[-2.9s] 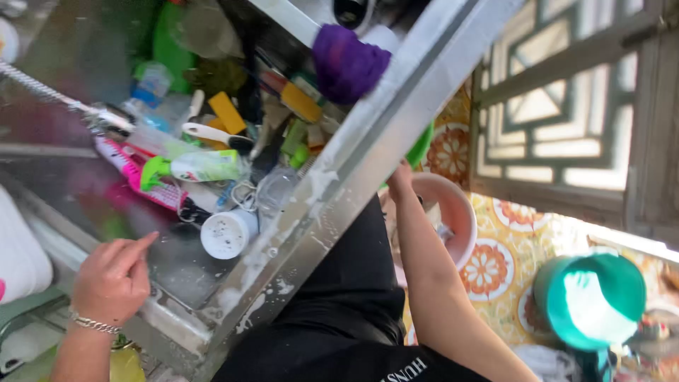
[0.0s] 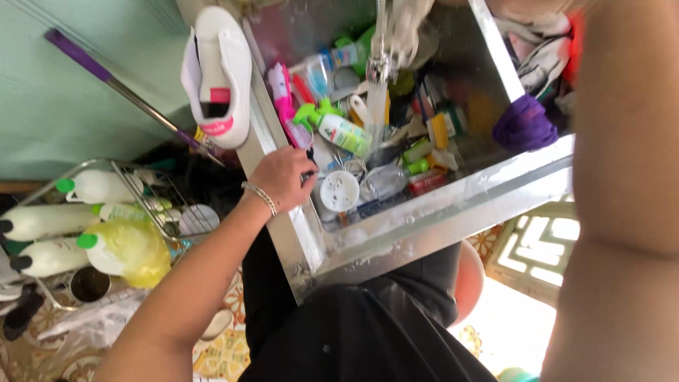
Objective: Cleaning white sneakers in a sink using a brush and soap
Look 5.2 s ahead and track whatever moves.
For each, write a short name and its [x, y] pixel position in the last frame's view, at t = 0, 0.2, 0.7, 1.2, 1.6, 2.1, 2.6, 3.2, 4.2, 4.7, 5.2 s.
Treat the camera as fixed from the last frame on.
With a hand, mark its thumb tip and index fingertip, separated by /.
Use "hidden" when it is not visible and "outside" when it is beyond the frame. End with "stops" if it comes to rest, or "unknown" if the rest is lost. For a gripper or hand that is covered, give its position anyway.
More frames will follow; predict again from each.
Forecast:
bundle of white shoelaces: [403, 32] [386, 118] [378, 129] [372, 128] [375, 127] [369, 114] [375, 114] [370, 113] [364, 115] [375, 113] [376, 113]
right hand: [434, 18]/[453, 36] [404, 119]/[382, 100] [379, 121]/[373, 117] [378, 119]/[369, 117] [377, 109]/[366, 103] [372, 105]/[375, 89] [367, 103]/[374, 98] [372, 102]/[374, 92] [367, 103]/[369, 94] [374, 98]/[380, 89] [383, 96]/[394, 102]

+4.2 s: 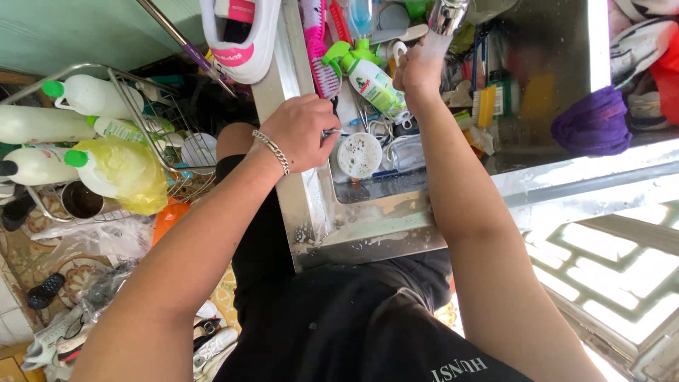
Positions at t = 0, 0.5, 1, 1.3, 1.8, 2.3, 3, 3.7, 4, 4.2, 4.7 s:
bundle of white shoelaces: [402, 72] [414, 71] [417, 73] [416, 81] [406, 105] [411, 79] [418, 60] [371, 37] [369, 71] [376, 84] [381, 78]
small dark green cleaner bottle: [501, 95] [501, 95] [501, 95] [501, 95] [501, 95] [501, 95] [501, 95] hidden hidden hidden [520, 49]
left hand: [338, 133]/[335, 133] [338, 132]/[333, 134] [339, 132]/[332, 135] [339, 136]/[333, 135] [339, 134]/[334, 133] [337, 135]/[334, 129] [399, 33]/[412, 61] outside/[385, 20] [366, 36]/[377, 51] [367, 40]/[391, 54] [366, 38]/[403, 49]
right hand: [409, 57]/[415, 47] [419, 52]/[428, 43] [431, 53]/[442, 64] [422, 60]/[419, 34] [402, 112]/[413, 95] [419, 79]/[425, 66] [433, 62]/[438, 51] [459, 76]/[473, 78] [490, 118]/[504, 103] [483, 105]/[507, 94] [493, 58]/[514, 61]

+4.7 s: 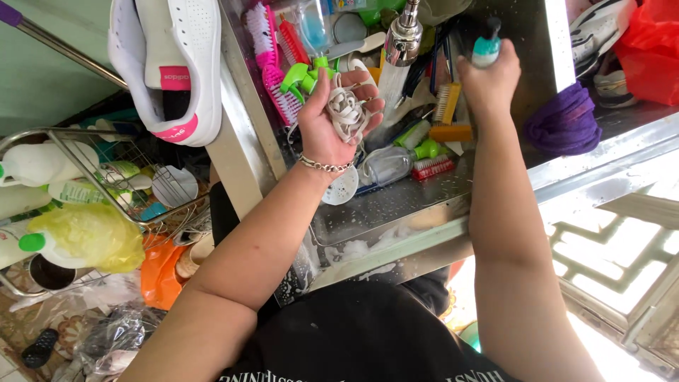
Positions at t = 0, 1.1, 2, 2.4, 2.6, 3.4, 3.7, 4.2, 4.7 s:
bundle of white shoelaces: [347, 110] [371, 125] [364, 122] [386, 129] [399, 142] hidden hidden hidden [395, 147]
small dark green cleaner bottle: [486, 50] [409, 115] [510, 70] [462, 75] stops
left hand: [324, 72]/[365, 78] [362, 78]/[389, 98] [346, 74]/[362, 122] [389, 90]/[400, 94] [391, 109]/[418, 101] [377, 104]/[406, 83] [387, 115]/[426, 107] [380, 124]/[415, 96] [388, 109]/[426, 105]
right hand: [460, 60]/[481, 62] [432, 118]/[436, 107] [484, 60]/[507, 51] [409, 119]/[444, 65] [416, 107]/[428, 62] [395, 148]/[380, 92] [399, 153]/[396, 105] [381, 155]/[397, 102] [401, 133]/[404, 91]

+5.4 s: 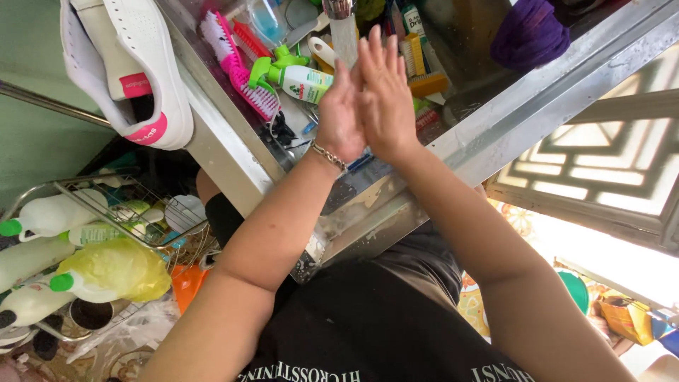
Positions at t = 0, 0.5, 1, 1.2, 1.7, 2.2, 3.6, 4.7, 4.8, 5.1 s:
left hand: [338, 59]/[385, 46] [337, 68]/[361, 40] [337, 63]/[375, 47] [326, 107]/[346, 59] [338, 67]/[378, 46] [345, 87]/[382, 61] [343, 33]/[338, 40] [362, 68]/[394, 55] [342, 62]/[387, 46] [355, 65]/[385, 51]
right hand: [356, 87]/[350, 45] [333, 97]/[324, 44] [354, 92]/[349, 47] [354, 88]/[348, 35] [342, 108]/[333, 65] [348, 84]/[340, 31] [443, 22]/[432, 66] [374, 80]/[368, 33] [362, 100]/[350, 60] [365, 87]/[341, 46]

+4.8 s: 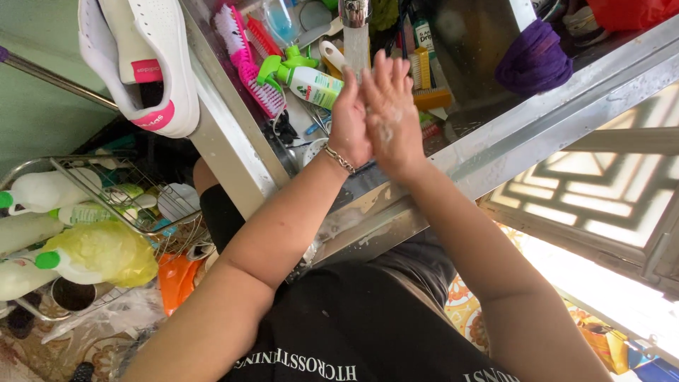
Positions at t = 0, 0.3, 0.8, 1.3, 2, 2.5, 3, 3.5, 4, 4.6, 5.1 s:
bundle of white shoelaces: hidden hidden [366, 100] [361, 93] [375, 60] [380, 55] [362, 76] [381, 114] [370, 111] hidden hidden
yellow scrub brush with white bristles: [421, 68] [421, 68] [421, 68] [415, 56] [404, 75] [397, 94] [389, 113] [391, 113] [379, 137] [379, 132] [373, 134]
left hand: [351, 71]/[396, 59] [364, 75]/[394, 64] [350, 61]/[376, 64] [342, 48]/[360, 85] [376, 81]/[379, 31] [393, 71]/[378, 17] [338, 51]/[370, 92] [395, 87]/[398, 101] [405, 116]/[405, 120] [394, 103]/[405, 111] [401, 104]/[399, 118]
right hand: [368, 109]/[360, 69] [372, 97]/[352, 55] [434, 32]/[431, 30] [413, 65]/[432, 54] [398, 93]/[407, 77] [347, 148]/[348, 147] [383, 119]/[382, 110] [407, 78]/[416, 102] [401, 101]/[407, 120] [399, 92]/[403, 111] [393, 96]/[402, 119]

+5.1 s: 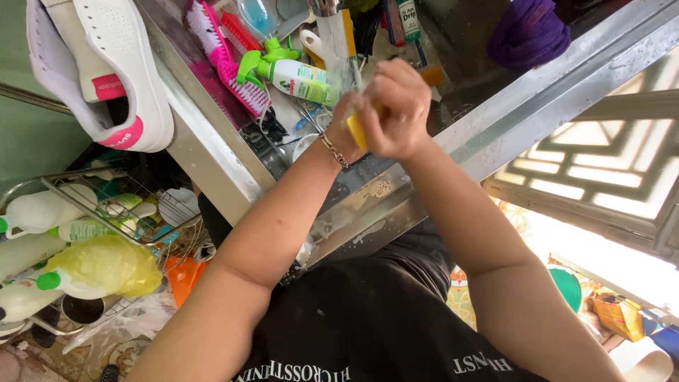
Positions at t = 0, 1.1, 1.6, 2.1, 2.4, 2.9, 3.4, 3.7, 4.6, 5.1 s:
bundle of white shoelaces: hidden hidden hidden [368, 119] [351, 118] [366, 117] [338, 53] [350, 45] [365, 94] hidden
yellow scrub brush with white bristles: [359, 129] [352, 143] [362, 130] [378, 110] [365, 126] [382, 93] [419, 57] [427, 52] [380, 98] [364, 117]
left hand: [387, 94]/[387, 109] [372, 92]/[386, 112] [373, 93]/[385, 106] [372, 99]/[380, 94] [380, 102]/[379, 113] [361, 84]/[378, 95] [321, 25]/[332, 39] [337, 27]/[361, 29] [360, 68]/[392, 71] [345, 68]/[383, 84]
right hand: [377, 87]/[388, 111] [377, 101]/[385, 121] [367, 99]/[382, 118] [387, 90]/[387, 112] [375, 99]/[379, 121] [394, 57]/[405, 88] [443, 18]/[433, 52] [477, 14]/[420, 25] [394, 62]/[404, 88] [380, 74]/[386, 99]

